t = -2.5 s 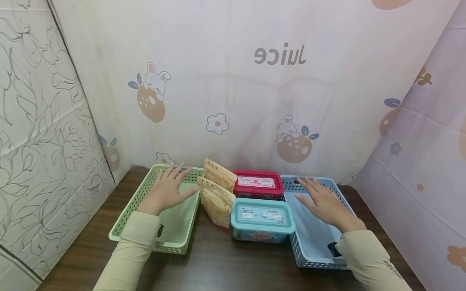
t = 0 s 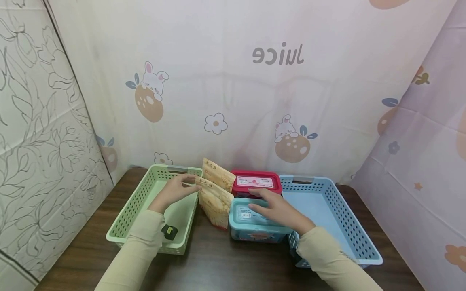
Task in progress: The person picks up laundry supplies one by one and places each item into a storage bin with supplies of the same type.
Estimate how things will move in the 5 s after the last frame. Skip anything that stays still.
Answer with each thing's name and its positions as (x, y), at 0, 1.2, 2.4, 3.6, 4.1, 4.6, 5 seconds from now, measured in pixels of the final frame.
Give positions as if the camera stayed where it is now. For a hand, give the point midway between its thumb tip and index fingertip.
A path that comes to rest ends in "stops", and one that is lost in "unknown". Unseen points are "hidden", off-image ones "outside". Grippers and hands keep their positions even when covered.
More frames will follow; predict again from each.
yellow stand-up pouch: (216, 203) (216, 203) (215, 203) (214, 195) (214, 188) (215, 184) (217, 183)
left hand: (205, 182) (206, 189) (206, 189) (204, 178) (202, 171) stops
right hand: (256, 201) (235, 213) (235, 212) (234, 204) (234, 196) (238, 188) (242, 184)

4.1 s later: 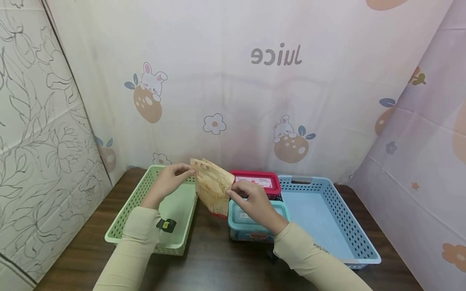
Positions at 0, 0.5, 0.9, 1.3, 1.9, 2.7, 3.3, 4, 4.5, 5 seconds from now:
yellow stand-up pouch: (213, 188) (214, 184) (216, 183) (217, 183) (218, 183) (218, 183) (208, 179) (193, 174) (181, 171) (171, 172)
left hand: (201, 171) (201, 169) (201, 171) (202, 173) (202, 172) (201, 172) (190, 168) (174, 163) (162, 161) (153, 162)
right hand: (233, 196) (237, 188) (241, 184) (246, 179) (247, 176) (247, 173) (237, 168) (220, 165) (208, 164) (198, 165)

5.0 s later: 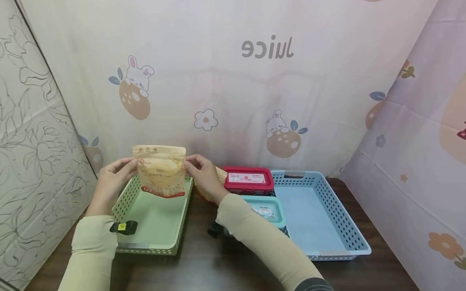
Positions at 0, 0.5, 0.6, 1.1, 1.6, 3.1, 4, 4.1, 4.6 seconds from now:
yellow stand-up pouch: (161, 171) (159, 172) (158, 172) (158, 178) (158, 180) stops
left hand: (142, 161) (140, 163) (140, 164) (141, 170) stops
right hand: (189, 163) (185, 164) (184, 164) (184, 171) (183, 174) (181, 178) (181, 175) stops

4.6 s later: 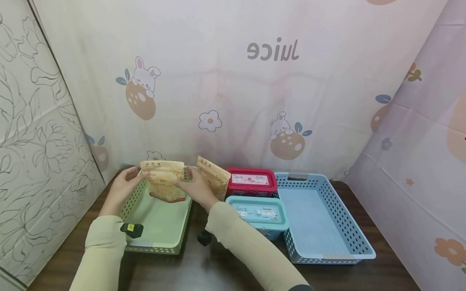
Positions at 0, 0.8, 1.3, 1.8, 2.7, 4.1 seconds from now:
left hand: (146, 170) (146, 168) (150, 170) (159, 171) (192, 174) (208, 170)
right hand: (187, 173) (186, 173) (196, 172) (212, 176) (235, 182) (236, 184)

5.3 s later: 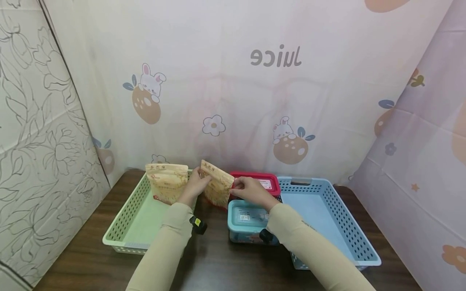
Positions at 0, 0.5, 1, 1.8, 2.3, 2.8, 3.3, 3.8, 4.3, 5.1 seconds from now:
yellow stand-up pouch: (218, 184) (218, 184) (218, 184) (219, 182) (219, 178) (219, 173) (221, 171) stops
left hand: (212, 172) (212, 171) (215, 173) (214, 170) (213, 165) (212, 159) (212, 155) (211, 154) (209, 153) (206, 156)
right hand: (238, 190) (238, 193) (237, 192) (239, 189) (240, 185) (241, 181) (243, 177) (244, 175) (245, 173) (249, 166)

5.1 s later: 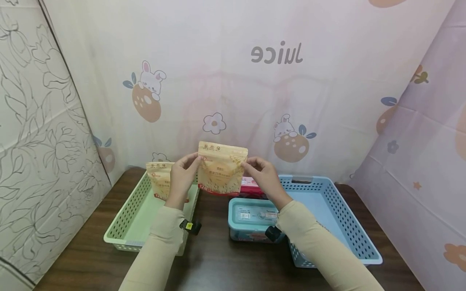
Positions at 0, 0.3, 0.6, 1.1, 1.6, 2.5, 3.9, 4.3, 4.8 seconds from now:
yellow stand-up pouch: (221, 168) (222, 169) (221, 170) (220, 170) (215, 172) (195, 176) (166, 182) (164, 184) (161, 191)
left hand: (207, 155) (207, 157) (206, 158) (204, 159) (199, 161) (177, 164) (148, 171) (146, 173) (143, 180)
right hand: (249, 164) (251, 162) (251, 163) (249, 164) (244, 166) (223, 171) (195, 177) (191, 180) (187, 186)

